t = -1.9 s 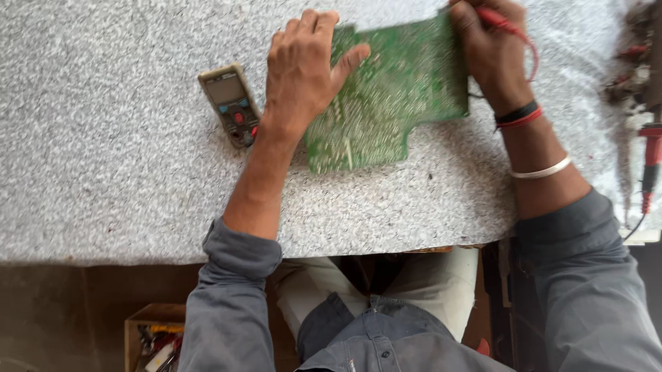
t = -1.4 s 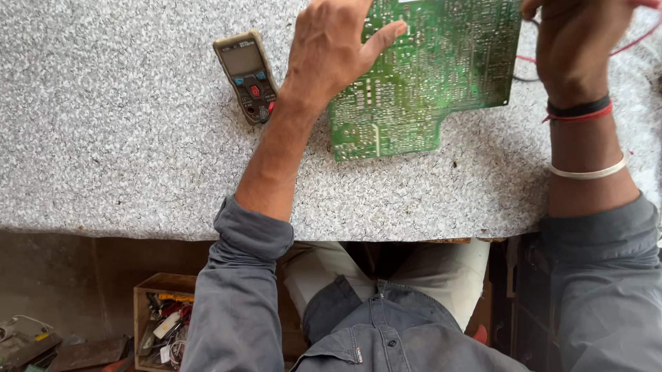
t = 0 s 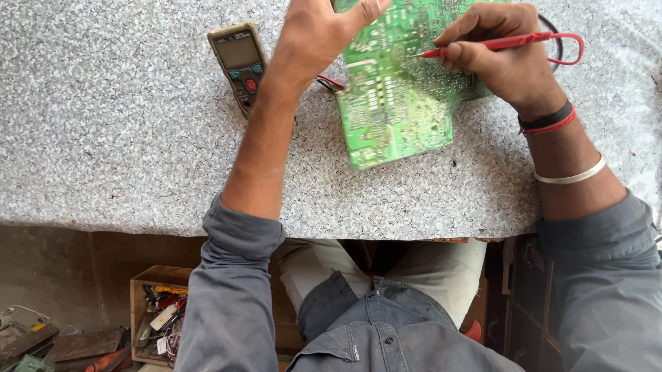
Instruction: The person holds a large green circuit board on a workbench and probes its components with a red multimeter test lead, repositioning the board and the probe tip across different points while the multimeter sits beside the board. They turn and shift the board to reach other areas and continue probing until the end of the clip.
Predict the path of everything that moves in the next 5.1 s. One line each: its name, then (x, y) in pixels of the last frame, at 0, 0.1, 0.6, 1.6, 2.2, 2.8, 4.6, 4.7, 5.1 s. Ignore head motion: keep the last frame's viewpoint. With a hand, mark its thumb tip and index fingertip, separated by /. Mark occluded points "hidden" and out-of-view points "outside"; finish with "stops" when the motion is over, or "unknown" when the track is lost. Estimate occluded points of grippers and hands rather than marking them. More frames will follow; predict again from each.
green circuit board: (416, 72) (416, 72) (415, 78) (409, 85) (426, 95) (425, 96) (420, 90) (423, 90) (426, 102)
red multimeter test probe: (490, 44) (495, 37) (509, 25) (493, 42) (485, 35) (486, 43) (505, 33) (508, 17) (479, 16)
left hand: (382, 6)/outside (379, 7)/(367, 13) (385, 16)/outside (387, 6)/outside outside/(402, 14) outside/(398, 16) outside outside (444, 55)/(428, 48)
right hand: (451, 46)/(449, 50) (458, 39)/(453, 47) (482, 27)/(461, 34) (456, 44)/(441, 50) (456, 32)/(452, 35) (460, 49)/(454, 51) (478, 29)/(468, 39) (483, 7)/(472, 4) (436, 40)/outside

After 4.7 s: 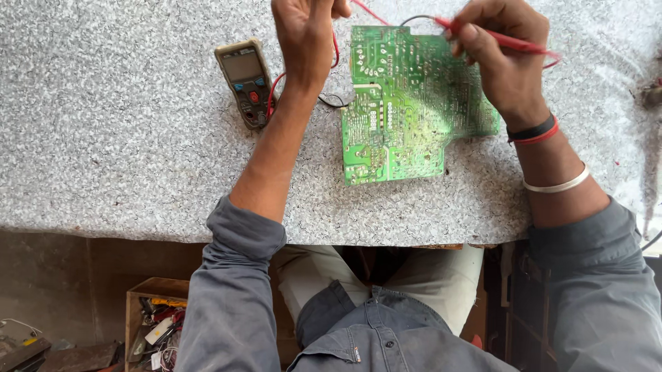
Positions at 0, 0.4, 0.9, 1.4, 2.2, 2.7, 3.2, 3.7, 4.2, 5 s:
green circuit board: (417, 103) (419, 114) (420, 103) (418, 104) (414, 110) (409, 112) stops
red multimeter test probe: (493, 37) (466, 36) (440, 83) (469, 53) (507, 44) (487, 53) (491, 64) (495, 66) (479, 70) (468, 73)
left hand: outside/(346, 4) (435, 71)/(420, 65) (431, 86)/(418, 96) (407, 58)/(410, 2) (397, 15)/(402, 9) (398, 29)/(383, 19) (401, 43)/(380, 52) (408, 46)/(385, 56) stops
right hand: (470, 28)/(460, 26) (427, 58)/outside (420, 89)/(413, 70) (453, 54)/(447, 32) (488, 36)/outside (456, 37)/(444, 27) (446, 52)/(438, 48) (451, 55)/(438, 59) (442, 62)/(431, 63) (431, 63)/(425, 64)

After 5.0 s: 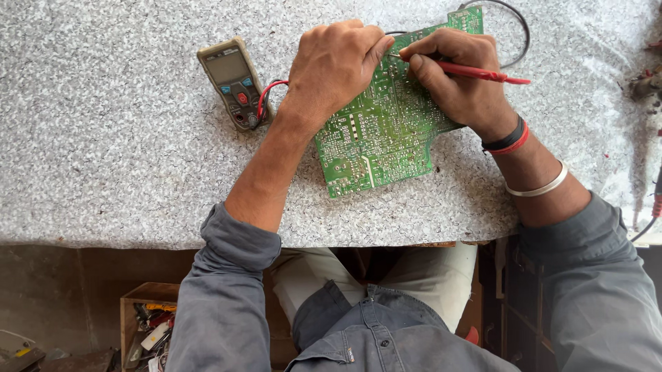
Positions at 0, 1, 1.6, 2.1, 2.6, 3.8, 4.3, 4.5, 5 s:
green circuit board: (393, 110) (373, 100) (374, 103) (375, 102) (373, 103) (365, 108) (373, 104) stops
red multimeter test probe: (456, 68) (505, 43) (480, 65) (469, 67) (464, 70) (456, 74) (465, 69) stops
left hand: (394, 42)/(371, 50) (368, 31)/(356, 38) (396, 47)/(374, 30) (407, 69)/(373, 31) (405, 85)/(372, 31) (397, 83)/(369, 37) (405, 83)/(372, 33) stops
right hand: (418, 59)/(412, 60) (464, 31)/(452, 37) (444, 56)/(431, 63) (434, 63)/(424, 63) (431, 65)/(421, 64) (422, 71)/(416, 69) (431, 65)/(421, 63) stops

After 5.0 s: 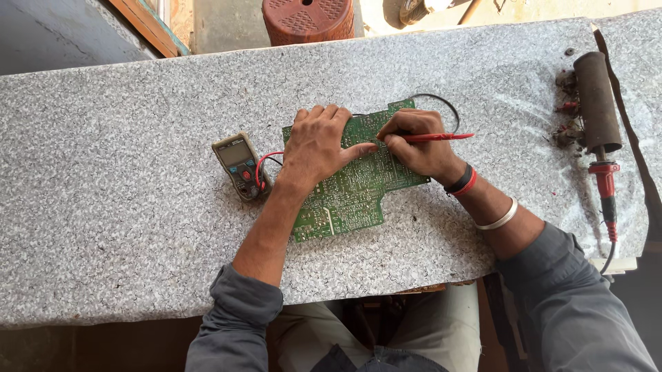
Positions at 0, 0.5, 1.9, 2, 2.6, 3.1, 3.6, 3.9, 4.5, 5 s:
left hand: (376, 154)/(346, 121) (379, 154)/(348, 118) (377, 144)/(377, 119) (375, 144)/(377, 123) (372, 141)/(373, 127) (364, 128)/(359, 115) (355, 115)/(355, 115) (351, 118)/(354, 114) (361, 124)/(354, 117) (361, 124)/(354, 117)

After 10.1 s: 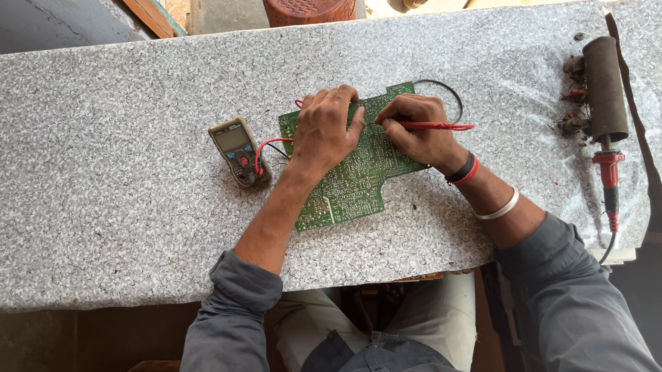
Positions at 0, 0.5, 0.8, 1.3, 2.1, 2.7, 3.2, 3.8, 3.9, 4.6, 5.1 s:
red multimeter test probe: (418, 125) (418, 125) (420, 124) (413, 110) (377, 80) (359, 84) stops
left hand: (363, 109)/(355, 101) (364, 109)/(355, 99) (371, 120)/(369, 103) (372, 122)/(368, 113) (384, 144)/(376, 120) (382, 134)/(375, 119) stops
right hand: (387, 123)/(383, 121) (389, 122)/(382, 121) (387, 121)/(383, 118) (380, 122)/(381, 94) (377, 116)/(376, 81) (380, 116)/(370, 92) stops

